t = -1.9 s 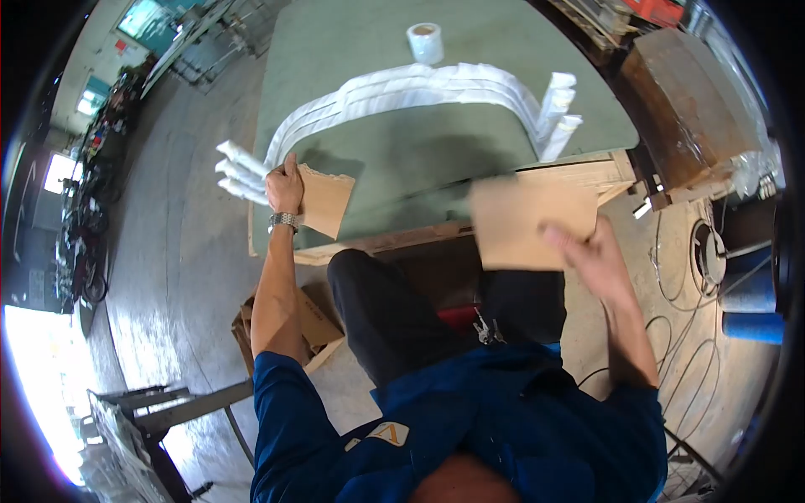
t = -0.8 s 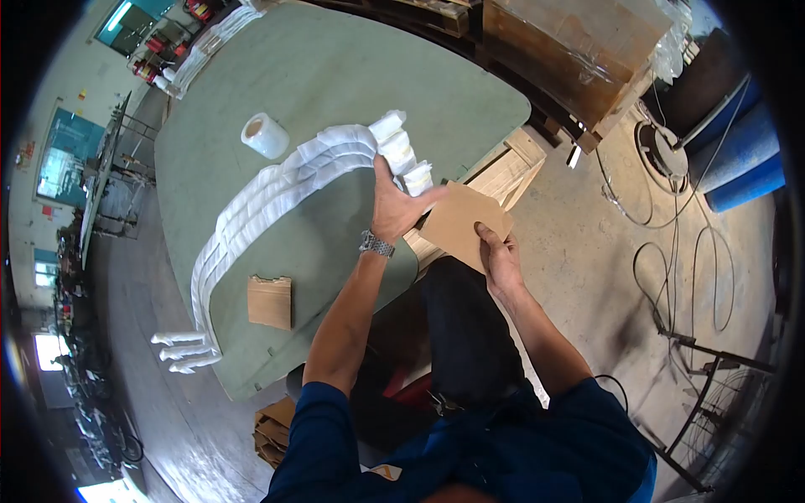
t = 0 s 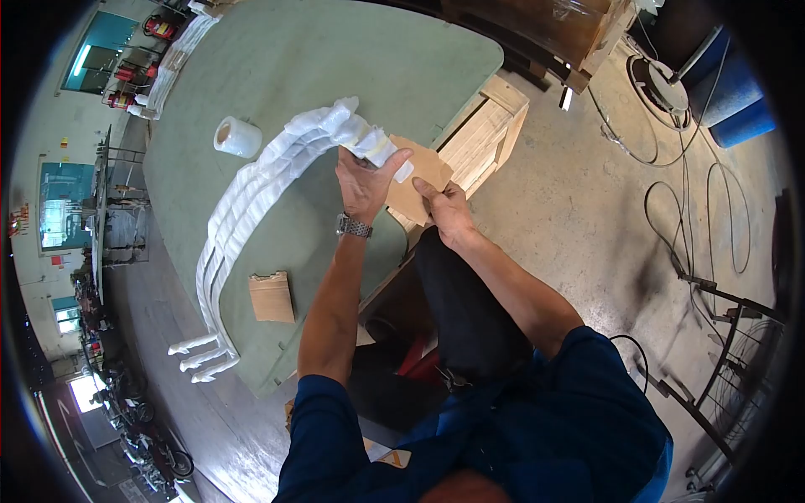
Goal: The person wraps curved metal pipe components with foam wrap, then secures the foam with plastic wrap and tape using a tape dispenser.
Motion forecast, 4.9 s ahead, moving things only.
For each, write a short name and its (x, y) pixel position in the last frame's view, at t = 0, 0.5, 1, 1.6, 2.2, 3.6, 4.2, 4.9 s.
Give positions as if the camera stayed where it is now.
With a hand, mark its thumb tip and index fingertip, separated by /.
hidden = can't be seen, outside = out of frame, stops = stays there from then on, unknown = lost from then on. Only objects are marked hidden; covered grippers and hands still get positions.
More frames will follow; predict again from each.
bundle of white foam-wrapped curved pipes: (252, 191) (248, 194) (242, 204) (240, 200) (261, 185) (266, 172) (258, 181) (253, 196)
larger brown cardboard piece: (416, 180) (416, 179) (409, 173) (400, 178) (396, 168) (398, 151) (391, 173) (369, 186)
left hand: (404, 149)/(378, 140) (407, 153)/(377, 141) (409, 157)/(375, 149) (399, 163)/(375, 145) (391, 185)/(381, 157) (383, 175)/(388, 152) (388, 175)/(386, 143) (383, 197)/(378, 198)
right hand: (417, 180)/(416, 176) (422, 185)/(418, 190) (408, 172)/(403, 187) (391, 197)/(409, 171) (377, 195)/(413, 152) (407, 149)/(410, 138) (392, 167)/(400, 140) (363, 168)/(383, 154)

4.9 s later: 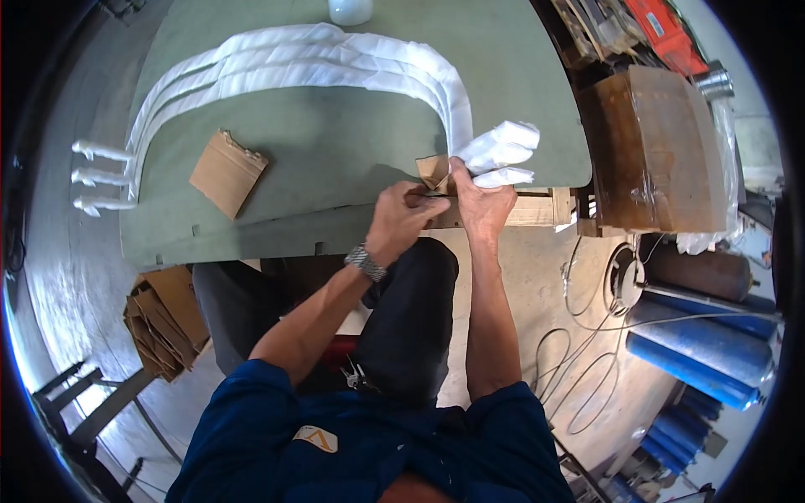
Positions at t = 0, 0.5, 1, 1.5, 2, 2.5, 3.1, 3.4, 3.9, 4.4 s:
bundle of white foam-wrapped curved pipes: (308, 59) (286, 69) (286, 73) (280, 72) (283, 76) (287, 72) (266, 88) (255, 102) (311, 110) (372, 129)
larger brown cardboard piece: (436, 175) (433, 172) (433, 171) (433, 172) (443, 183) (446, 192) hidden hidden hidden hidden
left hand: (442, 197)/(428, 188) (444, 178)/(434, 188) (443, 176)/(427, 180) (443, 177)/(423, 180) (445, 182)/(440, 180) (457, 212)/(451, 185) (440, 265)/(409, 222) (419, 290)/(398, 247) (424, 287)/(399, 247) (421, 273)/(401, 256)
right hand: (454, 161)/(473, 164) (455, 162)/(471, 164) (454, 160)/(470, 164) (454, 161)/(470, 162) (451, 168)/(470, 171) (450, 168)/(467, 172) (413, 230)/(433, 231) (380, 277)/(408, 264) (385, 317)/(419, 266) (386, 300)/(423, 264)

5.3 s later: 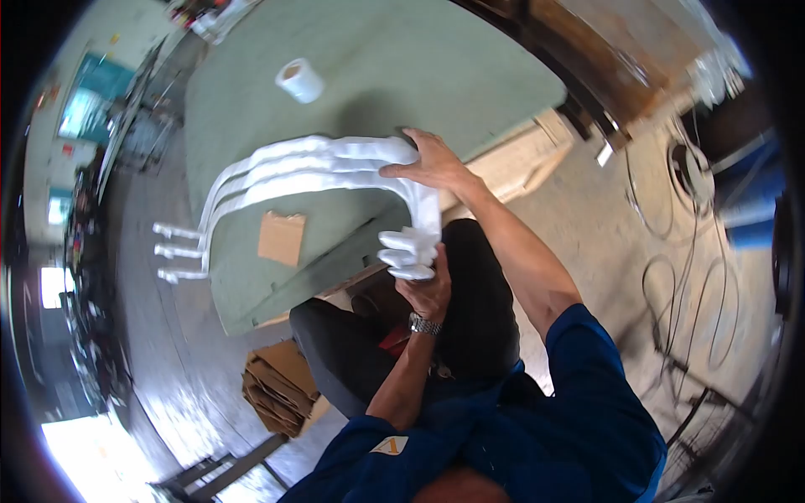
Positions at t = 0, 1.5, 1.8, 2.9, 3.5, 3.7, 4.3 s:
bundle of white foam-wrapped curved pipes: (314, 165) (267, 205) (273, 206) (289, 186) (305, 193) (311, 196) (304, 197)
roll of clear plastic wrap: (299, 80) (299, 80) (299, 80) (311, 89) (483, 310) (487, 302) (478, 305)
left hand: (439, 252)/(419, 246) (427, 314)/(397, 291) (422, 313)/(392, 294) (423, 315)/(395, 294) (420, 305)/(407, 294) (412, 306)/(411, 289) (421, 304)/(402, 298)
right hand: (384, 173)/(406, 133) (263, 211)/(248, 163) (253, 211)/(248, 165) (307, 94)/(289, 77) (490, 324)/(493, 289) (496, 309)/(501, 279) (480, 303)/(480, 295)

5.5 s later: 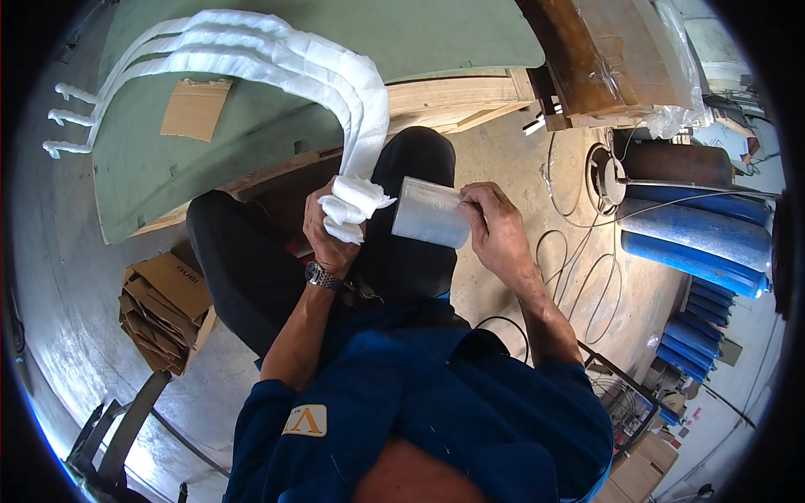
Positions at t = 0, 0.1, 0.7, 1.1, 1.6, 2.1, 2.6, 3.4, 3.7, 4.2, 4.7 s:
bundle of white foam-wrapped curved pipes: (252, 47) (249, 45) (261, 47) (284, 49) (283, 48) (250, 55) (259, 60) (237, 63) (237, 63) (240, 62) (232, 64)
roll of clear plastic wrap: (431, 213) (432, 212) (428, 200) (432, 198) (425, 201) (392, 154) (341, 139) (319, 146) stops
left hand: (355, 211)/(339, 190) (356, 210)/(339, 188) (359, 209)/(342, 188) (360, 197)/(339, 179) (356, 197)/(333, 180) (365, 209)/(337, 184) (365, 218)/(333, 184) stops
right hand: (463, 206)/(468, 198) (467, 201)/(471, 192) (465, 167)/(462, 174) (458, 172)/(473, 173) (445, 184)/(446, 171) (340, 143)/(340, 143) (318, 175)/(328, 170) (309, 184)/(316, 175) (311, 180)/(317, 175) (311, 184)/(317, 179) (299, 184)/(317, 172)

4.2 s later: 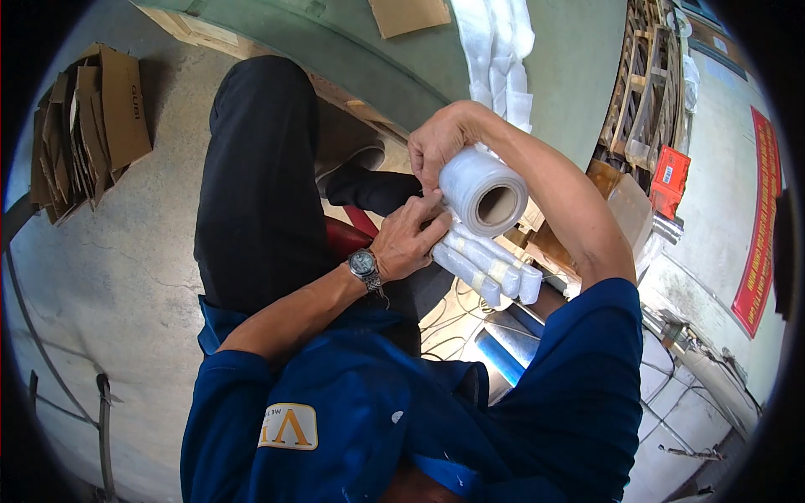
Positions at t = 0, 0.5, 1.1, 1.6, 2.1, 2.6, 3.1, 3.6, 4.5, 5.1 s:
bundle of white foam-wrapped curved pipes: (494, 38) (494, 33) (540, 78) (578, 138) (597, 160) (581, 134) (484, 46) (475, 52) (560, 134) (557, 78)
larger brown cardboard piece: hidden hidden hidden (468, 242) (437, 289) (294, 322) hidden hidden (269, 321) (248, 305)
roll of clear plastic wrap: (483, 191) (488, 194) (484, 302) (459, 254) (469, 183) (357, 173) (295, 249) (271, 146) (327, 335) (293, 254)
left hand: (431, 250)/(449, 217) (430, 250)/(452, 219) (452, 244)/(471, 224) (502, 252)/(502, 224) (485, 290)/(488, 266) (361, 324)/(352, 280) (243, 283)/(235, 237) (245, 276)/(223, 224) (361, 326)/(350, 293) (326, 317)/(295, 254)
right hand: (431, 195)/(436, 194) (426, 186)/(438, 186) (501, 281)/(479, 248) (446, 280)/(477, 225) (449, 239)/(473, 200) (364, 234)/(381, 206) (357, 297)/(363, 239) (268, 175)/(316, 99) (345, 366)/(344, 270) (314, 282)/(408, 137)

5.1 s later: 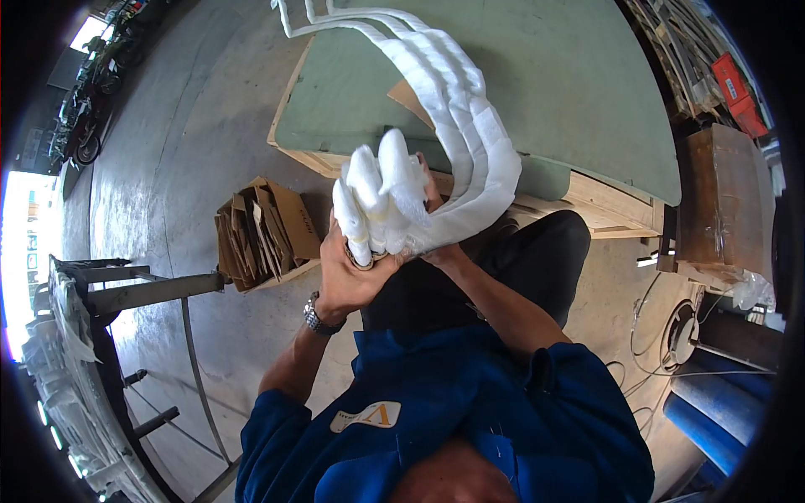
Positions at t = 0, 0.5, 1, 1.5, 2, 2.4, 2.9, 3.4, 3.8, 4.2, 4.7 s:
bundle of white foam-wrapped curved pipes: (447, 86) (438, 95) (424, 93) (426, 99) (421, 104) (411, 109) (399, 116) (369, 119) (340, 131) (325, 137) (381, 101)
larger brown cardboard piece: (362, 262) hidden hidden hidden hidden hidden (346, 265) (344, 268) (317, 270) (321, 279) (327, 273)
roll of clear plastic wrap: (394, 241) (376, 204) (382, 211) (375, 211) (398, 211) (401, 316) (371, 308) (364, 313) (315, 299) (299, 245) (320, 227)
left hand: (402, 258)/(380, 221) (390, 268)/(343, 211) (389, 268)/(376, 246) (383, 268)/(372, 249) (381, 271)/(373, 247) (377, 276)/(359, 240) (354, 305)/(351, 279) (346, 299)/(350, 275) (306, 291)/(309, 270) (298, 253)/(297, 242) (312, 238)/(312, 232)
right hand: (391, 234)/(422, 157) (378, 237)/(414, 176) (435, 253)/(417, 228) (371, 199)/(397, 178) (422, 223)/(434, 191) (428, 285)/(416, 275) (388, 313)/(394, 278) (350, 288)/(350, 240) (312, 257)/(301, 232) (322, 282)/(309, 255) (331, 178)/(350, 173)

